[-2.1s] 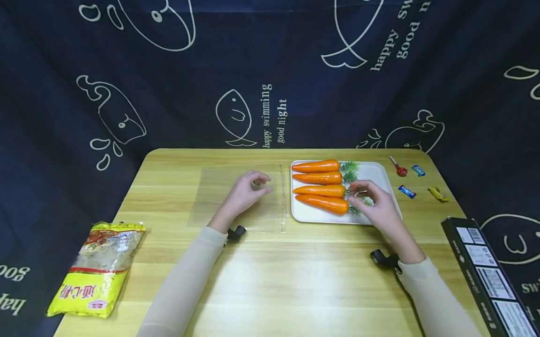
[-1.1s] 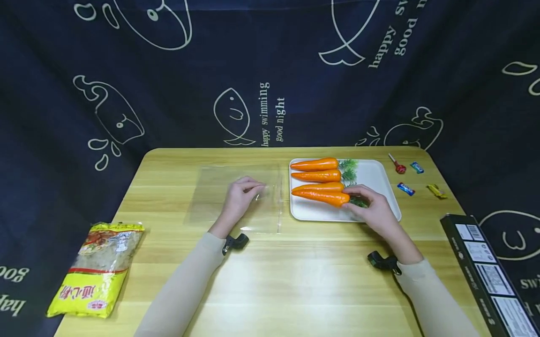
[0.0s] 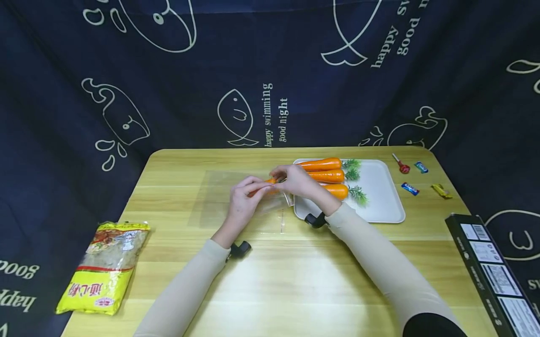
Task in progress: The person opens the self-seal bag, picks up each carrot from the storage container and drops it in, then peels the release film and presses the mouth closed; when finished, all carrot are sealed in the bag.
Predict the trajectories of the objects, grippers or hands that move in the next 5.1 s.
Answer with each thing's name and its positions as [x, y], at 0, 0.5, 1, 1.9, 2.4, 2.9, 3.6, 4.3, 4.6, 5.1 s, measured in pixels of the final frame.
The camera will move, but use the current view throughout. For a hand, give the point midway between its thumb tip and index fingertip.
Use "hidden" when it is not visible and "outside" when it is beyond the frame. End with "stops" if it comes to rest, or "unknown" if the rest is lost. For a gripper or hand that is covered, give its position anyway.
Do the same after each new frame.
orange carrot with green top: [267, 183] [259, 201] [259, 201] [259, 201] [259, 201] [259, 201] [259, 201] [259, 201] [254, 200] [275, 195]
orange carrot with green top: [332, 191] [332, 191] [324, 192] [281, 182] [265, 187] [264, 188] [264, 188] [264, 188] [257, 186] [262, 184]
clear self-seal plastic bag: [241, 198] [242, 200] [242, 200] [242, 200] [241, 201] [242, 200] [244, 200] [247, 201] [248, 198] [262, 181]
left hand: [275, 187] [273, 188] [270, 190] [271, 189] [272, 191] [275, 192] [278, 180] [284, 174] [278, 164] [246, 130]
right hand: [274, 183] [282, 184] [349, 186] [296, 181] [275, 187] [293, 199] [281, 213] [282, 214] [281, 212] [311, 177]

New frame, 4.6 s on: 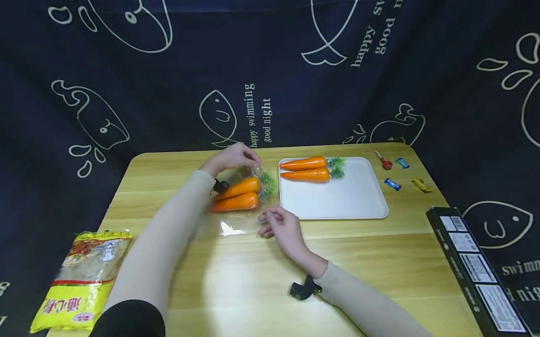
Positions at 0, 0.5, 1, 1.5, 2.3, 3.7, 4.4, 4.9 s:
orange carrot with green top: [237, 202] [253, 195] [297, 224] [299, 222] [290, 220] [287, 221] stops
orange carrot with green top: [240, 187] [241, 185] [282, 222] [287, 218] [282, 218] stops
clear self-seal plastic bag: [234, 200] [246, 182] [273, 201] [293, 205] [295, 203] [279, 205] stops
left hand: [263, 165] [227, 130] [242, 164] [251, 152] [291, 153] [271, 162] [276, 169] [277, 170]
right hand: [268, 213] [295, 176] [320, 167] [319, 167] [322, 169] [275, 162] [284, 166] [293, 162]

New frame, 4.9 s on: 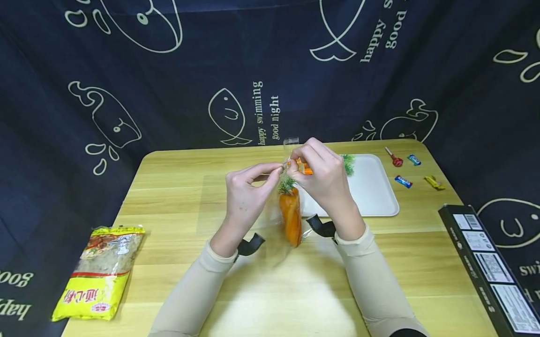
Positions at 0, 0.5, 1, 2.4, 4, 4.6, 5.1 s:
orange carrot with green top: [293, 218] [293, 218] [292, 218] [307, 215] [282, 213] stops
orange carrot with green top: [287, 213] [287, 213] [286, 214] [297, 217] [274, 211] stops
clear self-seal plastic bag: [289, 200] [289, 200] [289, 200] [290, 198] [271, 196] stops
thin clear release film strip: hidden hidden hidden [306, 152] [373, 189] [368, 192] [376, 189]
left hand: [285, 167] [284, 166] [287, 168] [276, 159] [249, 151] stops
right hand: [301, 159] [288, 164] [290, 166] [325, 140] [405, 158] [401, 181] [399, 156]

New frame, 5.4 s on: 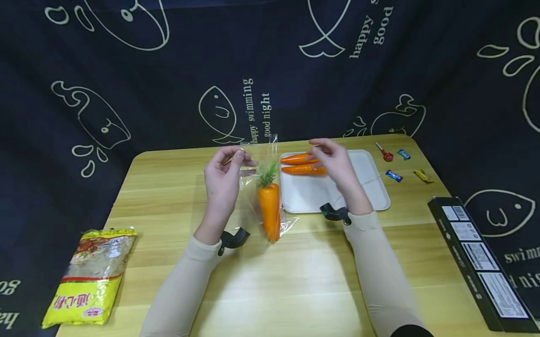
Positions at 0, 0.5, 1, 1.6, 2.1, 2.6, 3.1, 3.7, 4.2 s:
orange carrot with green top: [276, 211] [279, 210] [292, 212] [291, 210] [299, 217] [294, 212] [294, 210] [288, 211] [287, 215]
orange carrot with green top: [268, 210] [268, 213] [277, 211] [276, 209] [282, 216] [278, 211] [278, 209] [274, 210] [272, 213]
clear self-seal plastic bag: [266, 194] [266, 194] [274, 195] [275, 198] [279, 203] [277, 201] [277, 200] [276, 200] [276, 205]
left hand: [248, 151] [242, 152] [242, 151] [253, 158] [252, 160] [248, 166] [257, 165] [269, 169] [275, 173]
right hand: [316, 144] [291, 157] [314, 164] [315, 161] [323, 160] [324, 164] [315, 165] [296, 168] [289, 172]

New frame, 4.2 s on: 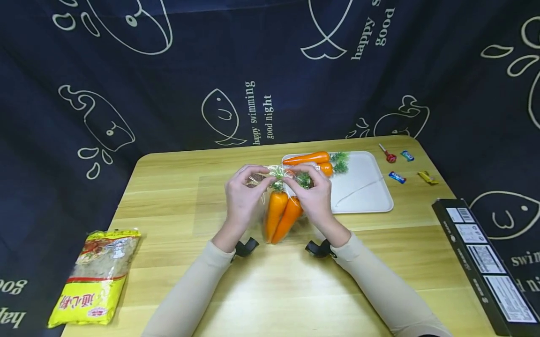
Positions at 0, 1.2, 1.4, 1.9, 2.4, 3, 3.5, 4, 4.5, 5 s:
orange carrot with green top: [289, 216] [281, 261] [279, 262] stops
orange carrot with green top: [274, 214] [266, 261] [264, 263] stops
orange carrot with green top: [321, 169] [321, 169] [321, 169] [321, 169] [321, 169] [321, 169] [314, 170] [313, 171] [310, 163] [281, 163]
clear self-seal plastic bag: [278, 206] [266, 253] [266, 255] stops
clear self-seal plastic bag: [235, 204] [235, 204] [235, 204] [235, 204] [235, 204] [243, 194] [242, 191] [241, 180] stops
left hand: [277, 175] [245, 214] [242, 215] [238, 215] [244, 177] [273, 189] [271, 185] [259, 165] [248, 158] [251, 160]
right hand: [291, 173] [289, 209] [289, 210] [291, 209] [306, 190] [339, 167] [334, 169] [331, 171] [332, 163] [300, 160]

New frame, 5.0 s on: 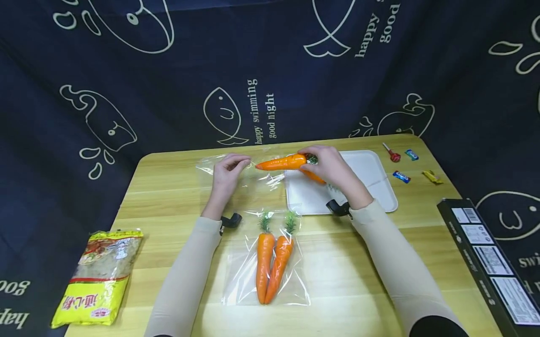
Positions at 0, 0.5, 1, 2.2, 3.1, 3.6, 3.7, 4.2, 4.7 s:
orange carrot with green top: [284, 163] [250, 179] [246, 190] stops
orange carrot with green top: [312, 175] [312, 175] [312, 175] [312, 165] [250, 178] [250, 177] [250, 177] [250, 177] [244, 180]
left hand: [254, 159] [257, 162] [257, 163] [256, 164] [258, 165] [256, 164] [258, 165] [257, 164] [267, 152]
right hand: [303, 160] [260, 176] [272, 173] [331, 167] [258, 176] [285, 174] [285, 185] [279, 196] [281, 197]

